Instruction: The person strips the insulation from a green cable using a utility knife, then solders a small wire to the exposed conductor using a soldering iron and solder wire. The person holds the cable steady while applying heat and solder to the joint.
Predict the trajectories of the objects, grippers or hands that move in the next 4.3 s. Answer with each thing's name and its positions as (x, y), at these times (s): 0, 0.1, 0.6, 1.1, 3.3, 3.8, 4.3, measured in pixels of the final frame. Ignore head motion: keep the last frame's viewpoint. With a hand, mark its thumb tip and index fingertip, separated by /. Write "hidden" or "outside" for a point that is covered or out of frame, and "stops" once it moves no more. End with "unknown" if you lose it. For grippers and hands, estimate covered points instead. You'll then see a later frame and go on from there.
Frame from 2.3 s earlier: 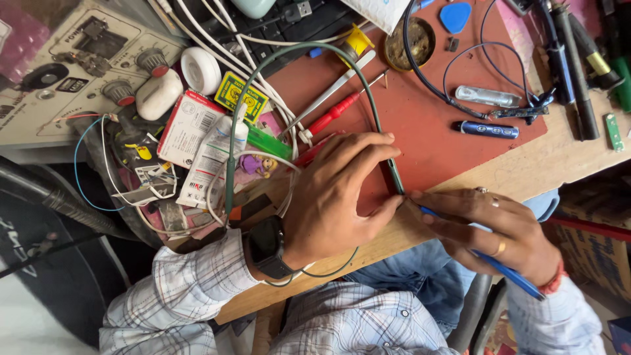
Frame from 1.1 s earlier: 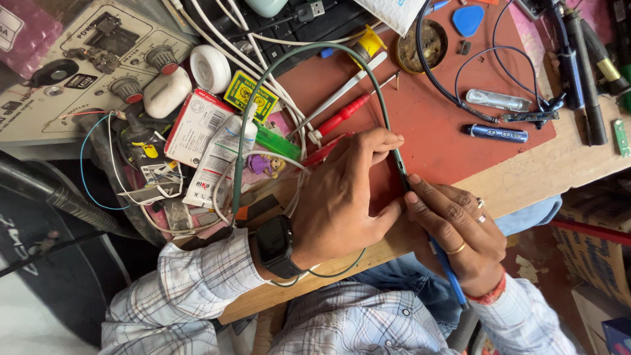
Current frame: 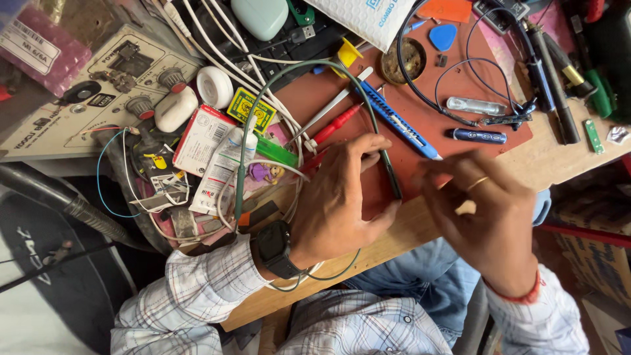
green neckband cable: (311, 62) (313, 62) (317, 67) (325, 84) (318, 74) stops
left hand: (394, 202)/(379, 136) (393, 201)/(380, 137) (384, 189)/(369, 134) (395, 195)/(396, 144) (396, 195)/(401, 172) stops
right hand: (417, 182)/(425, 160) (406, 194)/(413, 174) (398, 209)/(409, 186) (405, 209)/(415, 180) unknown

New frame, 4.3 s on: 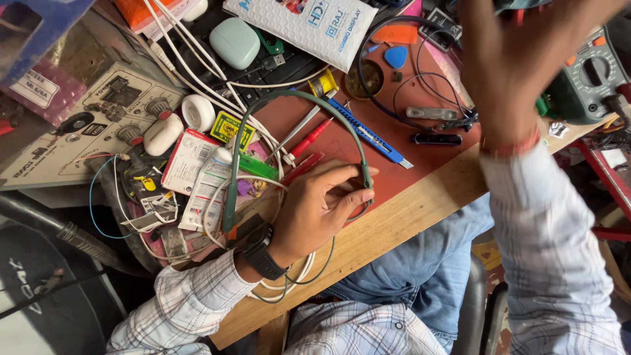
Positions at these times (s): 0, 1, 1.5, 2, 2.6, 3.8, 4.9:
green neckband cable: (290, 93) (282, 77) (281, 79) (280, 81) (286, 88) stops
blue utility knife: (369, 133) (369, 133) (369, 133) (369, 133) (369, 133) (417, 237) (379, 234)
dark green plastic casing half: (367, 178) (360, 164) (357, 165) (355, 170) (362, 187) (352, 189) (346, 184)
left hand: (368, 192)/(371, 172) (361, 178)/(362, 169) (355, 183)/(358, 166) (359, 186)/(355, 178) (368, 202)/(359, 175) (362, 204)/(352, 169) (358, 205)/(350, 167)

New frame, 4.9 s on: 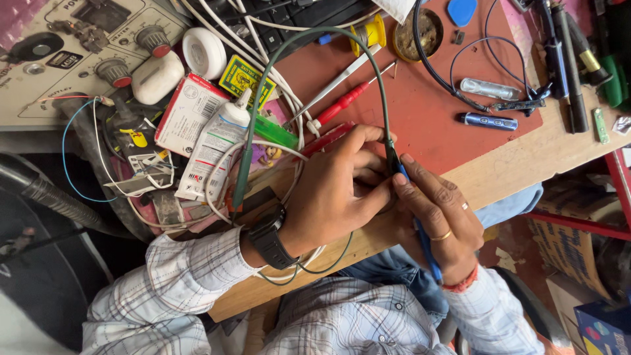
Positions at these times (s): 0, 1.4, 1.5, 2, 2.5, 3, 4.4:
green neckband cable: (323, 30) (324, 34) (323, 35) (302, 41) (304, 44) (301, 56) (309, 49)
blue utility knife: (418, 222) (417, 76) (402, 73) (408, 88) stops
small green circuit board with earbud wire: hidden (404, 174) (407, 179) (412, 180) (417, 180) (419, 176) (412, 172)
dark green plastic casing half: (392, 161) (438, 168) stops
left hand: (393, 185)/(389, 138) (402, 193)/(409, 145) (408, 198)/(416, 147) (402, 175)/(414, 158) (403, 172)/(414, 154) (405, 166)/(418, 150) (403, 165)/(416, 149)
right hand: (399, 193)/(402, 177) (417, 134)/(432, 106) (425, 130)/(437, 106) (419, 209)/(436, 175) (417, 206)/(433, 181) (417, 196)/(438, 179) (409, 190)/(424, 166)

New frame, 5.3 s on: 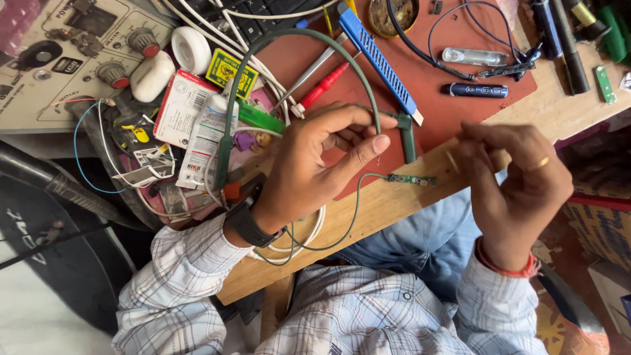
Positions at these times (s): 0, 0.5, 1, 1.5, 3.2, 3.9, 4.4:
green neckband cable: (296, 32) (332, 53) (363, 54) (360, 49) (307, 37) (301, 40) (308, 42)
small green circuit board with earbud wire: (411, 179) (411, 179) (418, 180) (381, 181) (373, 185) stops
round tin of soldering flux: (392, 12) (392, 12) (392, 12) (392, 12) outside (434, 113) (446, 96)
dark blue neckband earphones: (404, 39) (404, 39) (404, 39) (404, 39) (404, 39) (404, 39) (414, 13)
silver-grey oblong casing: (474, 57) (474, 57) (474, 57) (474, 57) (474, 57) (474, 57) (480, 24)
left hand: (382, 142)/(391, 125) (394, 169)/(392, 155) (401, 202)/(405, 175) (366, 192)/(375, 169) (369, 154)/(390, 138) (368, 153)/(379, 137) (376, 155)/(385, 136)
right hand: (465, 143)/(470, 126) (440, 155)/(405, 129) (475, 134)/(438, 106) (463, 122)/(433, 105) (475, 8)/outside (434, 152)/(439, 78) (443, 130)/(458, 58)

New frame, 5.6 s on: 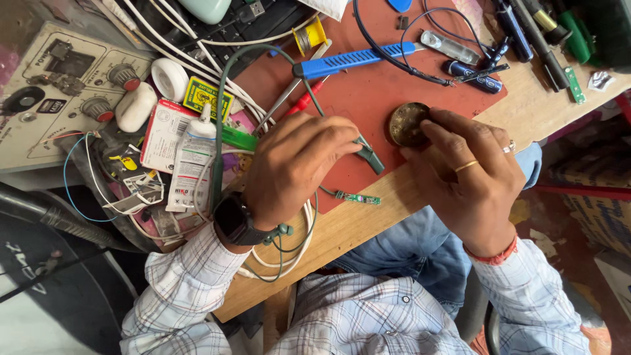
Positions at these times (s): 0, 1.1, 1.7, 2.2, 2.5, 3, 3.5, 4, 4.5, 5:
green neckband cable: (254, 46) (243, 35) (248, 40) (248, 47) (249, 52) (256, 55) (255, 61) (256, 60) (267, 66) (266, 63)
round tin of soldering flux: (410, 125) (420, 115) stops
left hand: (351, 146)/(348, 133) (343, 133)/(339, 123) (350, 142)/(349, 130) (351, 154)/(361, 131) (344, 157)/(362, 130) (356, 166)/(371, 139) (362, 175)/(376, 147) (363, 175)/(374, 147) (374, 176)/(374, 164) (375, 172)/(373, 162)
right hand: (411, 148)/(430, 122) (421, 141)/(439, 118) (416, 135)/(430, 121) (419, 144)/(427, 122) (422, 142)/(436, 118) (391, 169)/(399, 147) (398, 163)/(406, 155) (394, 166)/(402, 154) (405, 165)/(404, 159) (394, 170)/(403, 154)

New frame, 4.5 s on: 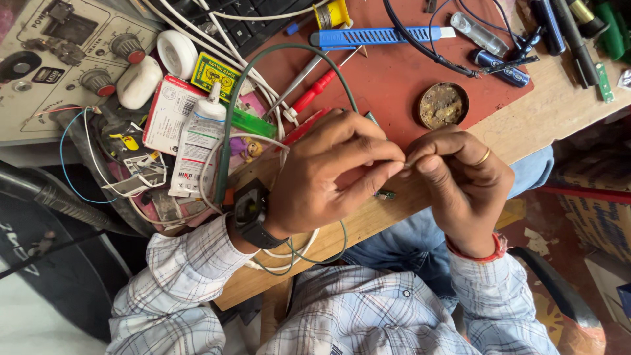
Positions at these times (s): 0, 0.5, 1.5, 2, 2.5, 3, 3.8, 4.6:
right hand: (423, 158)/(421, 152) (411, 163)/(421, 147) (406, 161)/(417, 155) (408, 159)/(417, 157) (406, 160)/(417, 157) (418, 164)/(429, 147) (413, 157)/(419, 154) (409, 159)/(420, 152)

